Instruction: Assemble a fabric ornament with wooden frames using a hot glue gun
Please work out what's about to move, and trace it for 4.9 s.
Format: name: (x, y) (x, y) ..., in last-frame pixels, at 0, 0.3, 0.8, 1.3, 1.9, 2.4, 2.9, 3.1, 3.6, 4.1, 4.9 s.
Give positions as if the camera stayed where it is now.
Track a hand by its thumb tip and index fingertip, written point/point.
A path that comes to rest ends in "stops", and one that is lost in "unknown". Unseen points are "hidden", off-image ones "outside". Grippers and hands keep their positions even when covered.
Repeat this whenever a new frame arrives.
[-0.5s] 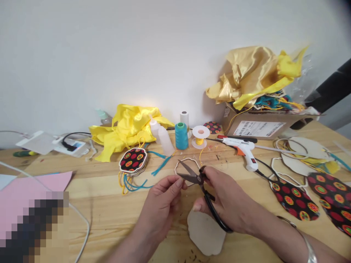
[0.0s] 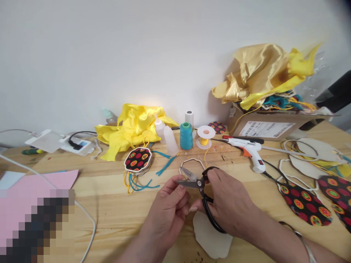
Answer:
black scissors: (205, 193) (204, 194) (204, 195) (204, 196) (219, 176) stops
thin brownish strip: (185, 187) hidden hidden hidden (198, 187) (201, 192) (198, 190) (201, 190) (198, 188) stops
left hand: (189, 181)/(185, 181) (190, 183)/(186, 181) (192, 184)/(188, 180) (192, 184)/(190, 180) (198, 188)/(197, 193) (203, 191)/(203, 196) (196, 184)/(203, 191) (202, 190)/(206, 198) (197, 193)/(200, 191) (201, 190)/(203, 196) (200, 189)/(205, 193)
right hand: (202, 194)/(205, 186) (200, 197)/(205, 189) (201, 197)/(207, 192) (202, 197)/(207, 195) (200, 184)/(208, 183) (202, 192)/(208, 187) (202, 190)/(207, 186) (203, 190)/(207, 185) (202, 188)/(207, 185) (203, 186)/(207, 183) (204, 190)/(208, 185)

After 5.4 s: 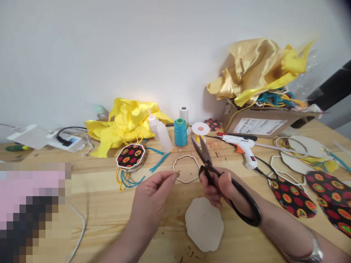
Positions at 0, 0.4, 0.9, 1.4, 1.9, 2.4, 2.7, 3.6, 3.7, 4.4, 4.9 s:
black scissors: (218, 179) (208, 201) (207, 201) (207, 201) (205, 201) (204, 194) (202, 188) (201, 189) (201, 190) (203, 195) (201, 188)
thin brownish strip: (178, 172) (171, 164) (173, 164) (173, 165) (173, 165) (174, 169) (176, 173) (177, 174) stops
left hand: (179, 175)/(178, 176) (169, 169)/(170, 168) (171, 170)/(172, 168) (171, 170)/(172, 168) (169, 171)/(171, 168) (172, 173)/(175, 171) (175, 176)/(179, 171) (177, 178)/(183, 172) (177, 178)/(182, 172) (177, 179)/(181, 177) (178, 179)/(184, 172)
right hand: (220, 176)/(209, 191) (208, 185)/(207, 232) (206, 180)/(208, 234) (205, 178)/(204, 231) (205, 174)/(200, 233) (189, 207)/(207, 198) (191, 190)/(205, 186) (188, 193)/(203, 187) (187, 197)/(203, 189) (188, 201)/(203, 203) (191, 193)/(205, 183)

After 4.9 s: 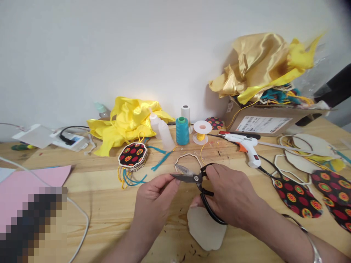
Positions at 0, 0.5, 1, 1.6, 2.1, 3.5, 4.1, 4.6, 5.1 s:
black scissors: (203, 187) (204, 187) (205, 189) (209, 182) (207, 185) (230, 171) (264, 193) (266, 194) (269, 196)
left hand: (180, 178)/(186, 171) (180, 179)/(186, 172) (179, 180)/(187, 174) (180, 180)/(183, 178) (180, 180)/(185, 174) (178, 174)/(181, 173) (169, 171)/(179, 173) (179, 172)/(181, 173) (161, 173)/(162, 160)
right hand: (193, 192)/(207, 182) (194, 191)/(208, 184) (195, 190)/(208, 185) (202, 182)/(213, 182) (202, 187)/(209, 178) (225, 173)/(240, 172) (260, 195)/(270, 201) (232, 183)/(233, 194) (213, 200)/(215, 199)

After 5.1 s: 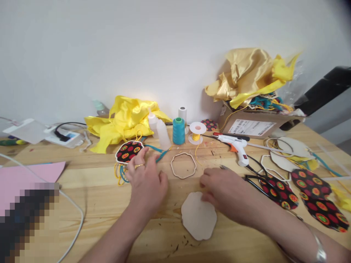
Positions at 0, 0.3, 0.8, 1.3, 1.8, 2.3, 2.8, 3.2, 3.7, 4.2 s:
scalloped wooden plate: (199, 216) (197, 215) (181, 195) (181, 195) (181, 195) (181, 195) (181, 195) (181, 195) (182, 193) (183, 192)
translucent glue bottle with label: (163, 135) (163, 135) (163, 135) (163, 135) (162, 135) (173, 172) (191, 169) (225, 166) (226, 157) (227, 156)
left hand: (158, 170)/(159, 157) (161, 164)/(162, 168) (163, 166)/(166, 168) (161, 166)/(155, 154) (162, 167)/(145, 147) (179, 181)/(182, 170) (189, 199)/(182, 171) (178, 211)/(170, 168) (180, 208)/(172, 168) (180, 207)/(179, 173)
right hand: (205, 195)/(207, 194) (208, 245)/(196, 205) (196, 188)/(196, 187) (176, 144)/(175, 129) (161, 133)/(163, 111) (186, 178)/(171, 151) (194, 178)/(180, 167) (207, 162)/(209, 146) (207, 161)/(212, 147) (207, 157)/(211, 144)

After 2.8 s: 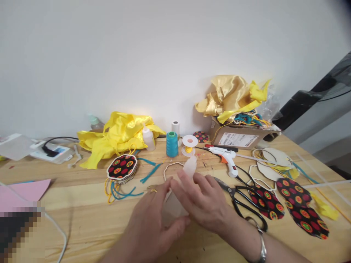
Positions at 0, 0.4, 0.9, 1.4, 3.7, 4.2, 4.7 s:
scalloped wooden plate: (174, 208) (174, 208) (175, 209) (177, 208) (179, 201) stops
translucent glue bottle with label: (184, 183) (215, 179) (216, 170) (217, 169) (157, 191) (158, 191) (162, 196)
round yellow fabric piece: (325, 207) hidden hidden hidden (290, 185) (289, 187) (285, 194)
left hand: (181, 215)/(175, 185) (171, 229)/(163, 183) (173, 225)/(165, 182) (173, 224)/(173, 187) (164, 191)/(165, 176) (165, 194)/(165, 177) (169, 204)/(170, 180)
right hand: (186, 193)/(173, 181) (198, 176)/(199, 161) (198, 176)/(202, 161) (198, 171)/(201, 158) (278, 167)/(286, 178) unknown

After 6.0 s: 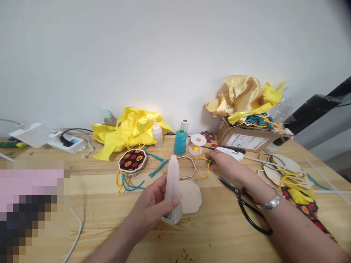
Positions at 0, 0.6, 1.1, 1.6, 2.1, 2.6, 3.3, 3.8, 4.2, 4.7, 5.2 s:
translucent glue bottle with label: (173, 193) (174, 195) (174, 194) (172, 192) (173, 193) (173, 193) (169, 189) (169, 189) (169, 189) (166, 189) (157, 181)
round yellow fabric piece: (300, 197) (300, 197) (300, 197) (300, 197) (298, 200) (293, 177) (224, 156) (212, 207) stops
bunch of yellow and teal cords: (206, 162) (225, 150) (214, 157) (214, 157) (214, 157) (214, 157) (214, 157) (203, 154) (205, 150) (216, 140) (170, 147)
left hand: (182, 199)/(183, 181) (182, 203)/(185, 180) (182, 201)/(185, 178) (182, 198)/(183, 176) (182, 197)/(182, 176) (180, 200)/(183, 177) (179, 193)/(179, 174) (178, 193)/(178, 173) (178, 192)/(179, 175) (175, 192)/(176, 174) (165, 180)/(166, 169)
right hand: (213, 167)/(206, 160) (228, 147)/(228, 150) (250, 154)/(246, 156) (296, 178)/(295, 183) (284, 174)/(284, 176) (297, 164)/(296, 167) (225, 150)/(221, 142) (213, 160)/(204, 158) (207, 159)/(201, 159) (219, 124)/(223, 128) (174, 125)/(169, 119)

